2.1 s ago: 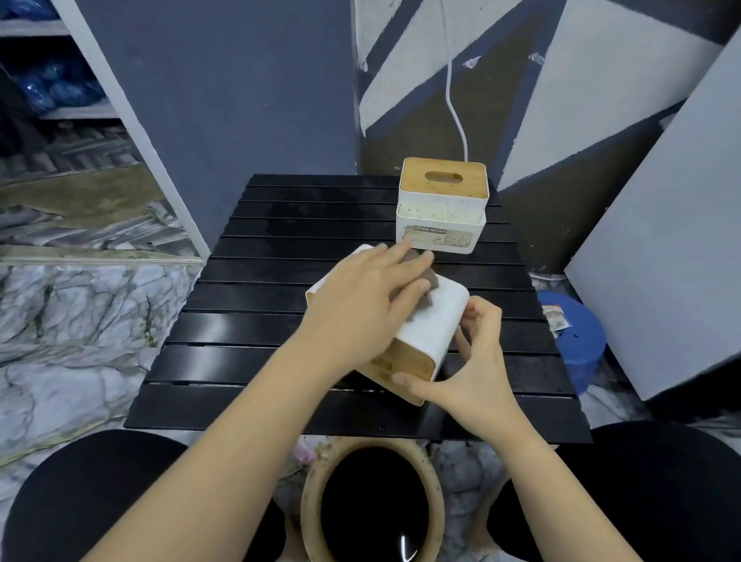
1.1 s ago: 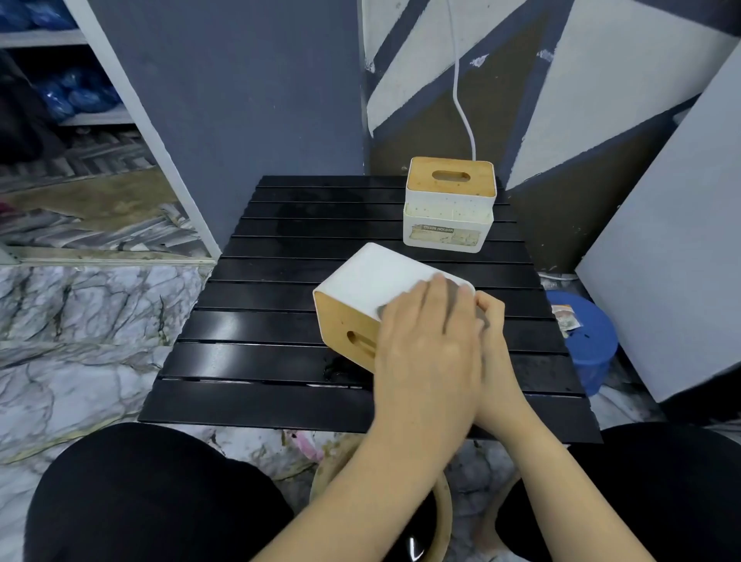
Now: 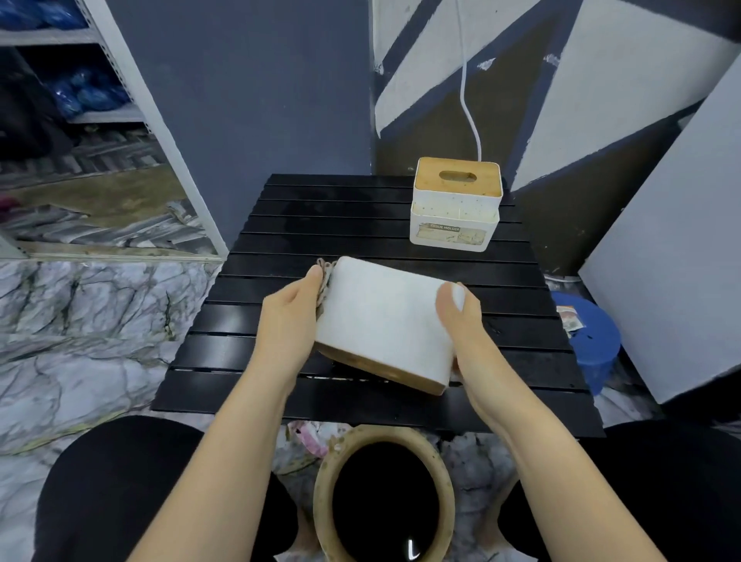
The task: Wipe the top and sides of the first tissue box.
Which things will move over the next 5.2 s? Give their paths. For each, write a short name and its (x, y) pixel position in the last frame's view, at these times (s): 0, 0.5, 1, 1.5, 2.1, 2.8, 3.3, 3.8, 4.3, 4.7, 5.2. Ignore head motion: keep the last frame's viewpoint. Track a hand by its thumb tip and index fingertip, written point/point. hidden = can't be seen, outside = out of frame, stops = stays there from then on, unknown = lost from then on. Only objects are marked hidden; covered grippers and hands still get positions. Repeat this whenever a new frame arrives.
white tissue box with wooden lid: (386, 324) (394, 336) (399, 330) (401, 328) (392, 326) stops
gray-brown cloth: (323, 285) (329, 302) (360, 311) (369, 297) (450, 292) (438, 366) (375, 333) (427, 284) (369, 271) (413, 288) (443, 355)
left hand: (317, 264)/(329, 302) (314, 296)/(343, 303) (362, 313)/(343, 288) (385, 309)/(345, 279) (453, 303)/(450, 280) (431, 379)/(449, 350) (380, 348)/(382, 314) (436, 290)/(428, 250) (380, 282)/(368, 249) (439, 295)/(414, 270) (460, 357)/(450, 333)
right hand: (445, 301)/(447, 284) (402, 380)/(471, 285) (402, 401)/(468, 288) (424, 395)/(443, 277) (421, 391)/(444, 282) (426, 389)/(444, 279) (423, 391)/(443, 279) (417, 390)/(443, 275) (419, 392)/(445, 277) (416, 389)/(444, 277) (426, 379)/(443, 277)

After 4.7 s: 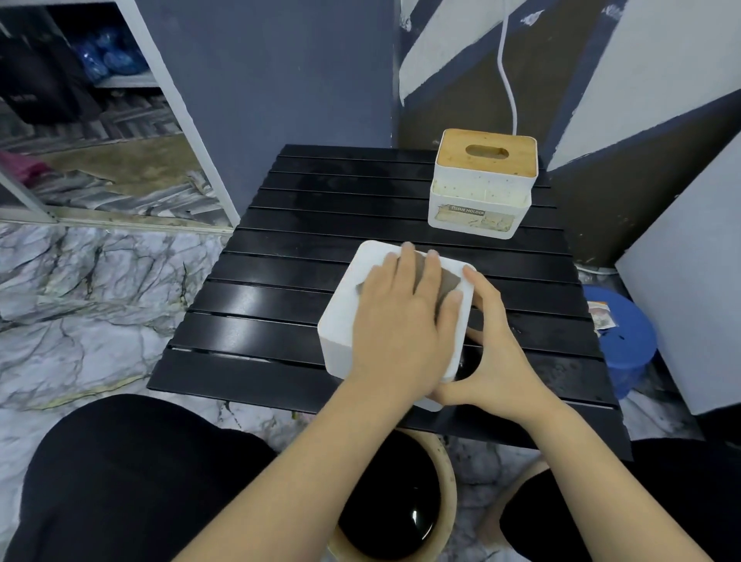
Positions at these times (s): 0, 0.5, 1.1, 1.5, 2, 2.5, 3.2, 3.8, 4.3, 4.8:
white tissue box with wooden lid: (397, 323) (396, 323) (396, 324) (396, 322) (392, 323) (391, 321) (389, 319) (416, 349) (423, 340) (429, 337)
gray-brown cloth: (424, 280) (452, 360) (339, 320) (401, 326) (357, 329) (317, 330) (327, 285) (319, 344) (360, 305) (369, 290)
left hand: (452, 291)/(427, 259) (470, 364)/(461, 335) (336, 307)/(330, 279) (423, 335)/(408, 304) (372, 327)/(359, 298) (302, 303)/(338, 307) (331, 267)/(355, 274) (308, 326)/(334, 330) (366, 267)/(388, 282) (373, 264)/(397, 271)
right hand: (419, 393)/(461, 269) (431, 382)/(459, 269) (420, 395)/(459, 269) (424, 384)/(461, 272) (418, 403)/(455, 270) (362, 300)/(401, 248) (364, 296)/(401, 250) (381, 290)/(392, 256) (392, 331)/(402, 262) (397, 316)/(402, 261)

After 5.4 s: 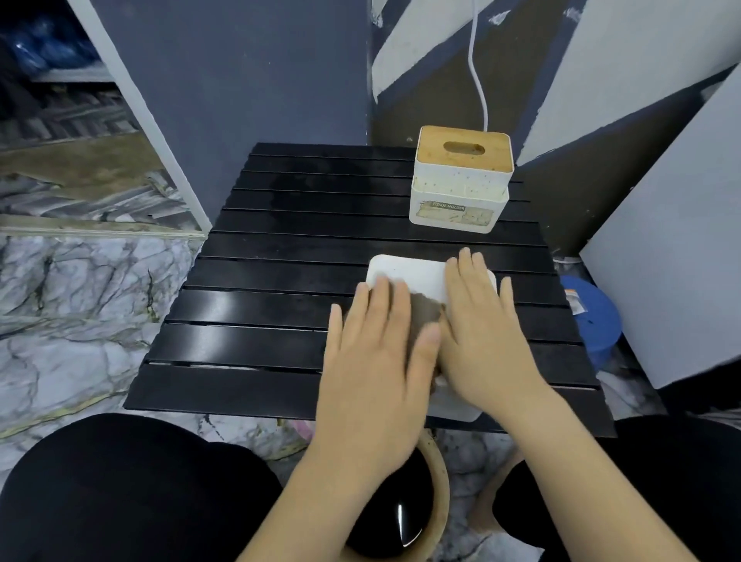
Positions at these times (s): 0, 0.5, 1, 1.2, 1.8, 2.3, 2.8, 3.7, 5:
white tissue box with wooden lid: (424, 336) (422, 336) (426, 321) (431, 316) (424, 325) (424, 324) (435, 322) (428, 321) (430, 328)
gray-brown cloth: (415, 322) (426, 269) (365, 256) (356, 308) (368, 289) (355, 299) (364, 329) (380, 258) (406, 263)
left hand: (423, 327)/(396, 273) (433, 271)/(430, 251) (378, 240)/(358, 282) (366, 288)/(351, 342) (381, 252)/(394, 272) (355, 278)/(383, 295) (347, 298)/(345, 272) (384, 267)/(371, 235) (466, 246)/(424, 260)
right hand: (437, 296)/(451, 254) (441, 303)/(449, 266) (437, 275)/(441, 232) (436, 272)/(428, 231) (407, 286)/(405, 242) (408, 283)/(408, 240) (470, 266)/(486, 216) (463, 292)/(484, 253) (458, 295)/(476, 252)

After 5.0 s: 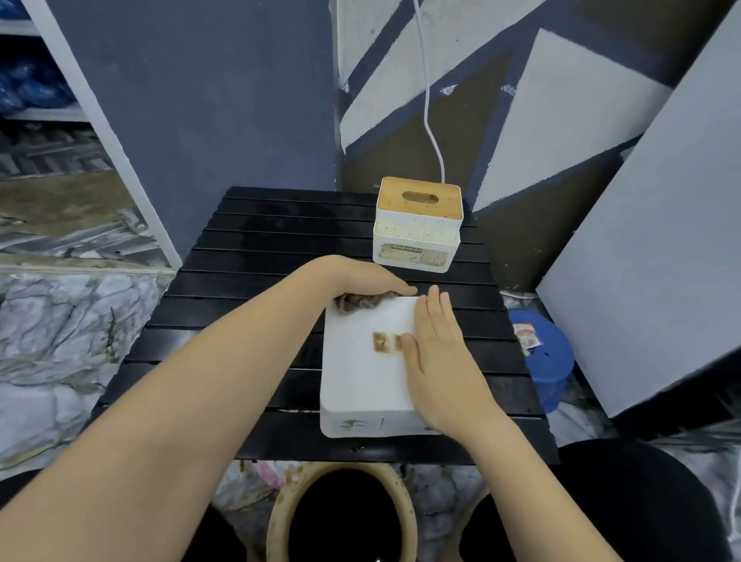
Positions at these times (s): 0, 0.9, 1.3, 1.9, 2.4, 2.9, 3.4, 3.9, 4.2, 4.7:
white tissue box with wooden lid: (386, 363) (383, 362) (378, 351) (371, 317) (365, 313) (346, 349) (348, 369) stops
gray-brown cloth: (364, 301) (312, 340) (309, 380) (298, 366) (287, 348) (271, 381) (251, 386) (336, 330) (386, 328) (404, 377)
left hand: (418, 286)/(380, 299) (320, 338)/(348, 356) (305, 315)/(316, 361) (314, 331)/(312, 340) (304, 324)/(303, 342) (267, 343)/(278, 358) (222, 350)/(232, 370) (401, 334)/(330, 302) (402, 343)/(399, 310) (396, 392)/(427, 373)
right hand: (409, 331)/(427, 291) (412, 325)/(430, 286) (409, 323)/(420, 294) (437, 322)/(446, 328) (402, 359)/(443, 287) (384, 385)/(421, 309) (368, 437)/(422, 345) (366, 428)/(403, 313) (369, 418)/(408, 310) (374, 419)/(408, 314)

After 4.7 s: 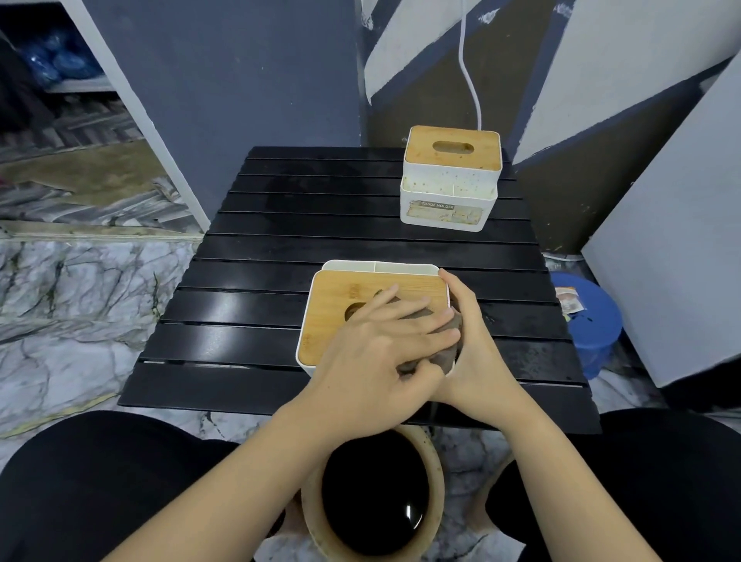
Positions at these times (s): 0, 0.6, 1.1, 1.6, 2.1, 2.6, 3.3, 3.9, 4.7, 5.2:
white tissue box with wooden lid: (375, 327) (378, 326) (381, 322) (360, 320) (320, 308) (315, 310) (358, 326) (354, 317) (383, 284) (380, 286)
gray-brown cloth: (431, 341) (324, 319) (379, 307) (362, 314) (319, 267) (316, 306) (269, 270) (276, 288) (342, 296) (338, 322)
left hand: (422, 356)/(456, 337) (310, 325)/(347, 297) (440, 333)/(457, 305) (418, 331)/(353, 263) (357, 289)/(341, 239) (338, 325)/(349, 297) (249, 245)/(235, 221) (263, 266)/(272, 253) (351, 283)/(345, 256) (342, 305)/(343, 280)
right hand: (399, 382)/(436, 275) (394, 393)/(429, 273) (390, 378)/(449, 277) (345, 384)/(432, 319) (299, 438)/(333, 362) (327, 381)/(374, 299) (351, 365)/(411, 319) (343, 396)/(355, 290) (387, 364)/(410, 266) (380, 367)/(404, 266)

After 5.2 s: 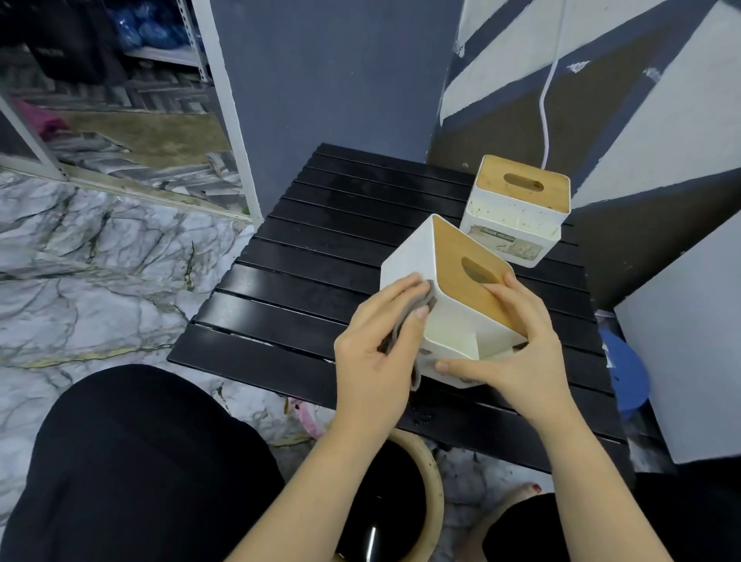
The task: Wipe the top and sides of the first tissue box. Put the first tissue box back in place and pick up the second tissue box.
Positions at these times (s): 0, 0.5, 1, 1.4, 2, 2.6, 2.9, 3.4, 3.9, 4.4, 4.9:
white tissue box with wooden lid: (452, 301) (441, 305) (444, 304) (439, 306) (419, 319) (421, 317) (418, 283) (387, 162) (380, 168) stops
labeled white tissue box with wooden lid: (515, 211) (515, 211) (515, 211) (515, 211) (515, 211) (515, 211) (515, 211) (515, 211) (515, 211) (513, 212) (492, 249)
gray-brown cloth: (408, 327) (387, 314) (386, 314) (394, 305) (347, 342) (351, 332) (356, 308) (343, 165) (322, 181) (498, 135) (494, 224)
left hand: (415, 312)/(420, 287) (391, 301)/(403, 281) (390, 304)/(401, 284) (401, 288)/(412, 267) (346, 322)/(361, 307) (412, 372)/(344, 271) (406, 338)/(366, 242) (371, 195)/(365, 127) (353, 167)/(317, 146) (539, 121)/(506, 91) (500, 218)/(500, 186)
right hand: (441, 379)/(474, 287) (426, 383)/(461, 290) (425, 381)/(462, 289) (420, 381)/(459, 289) (390, 388)/(426, 290) (414, 386)/(463, 313) (411, 348)/(459, 283) (386, 204)/(419, 169) (382, 191)/(432, 151) (536, 176)/(587, 176) (517, 242)/(544, 218)

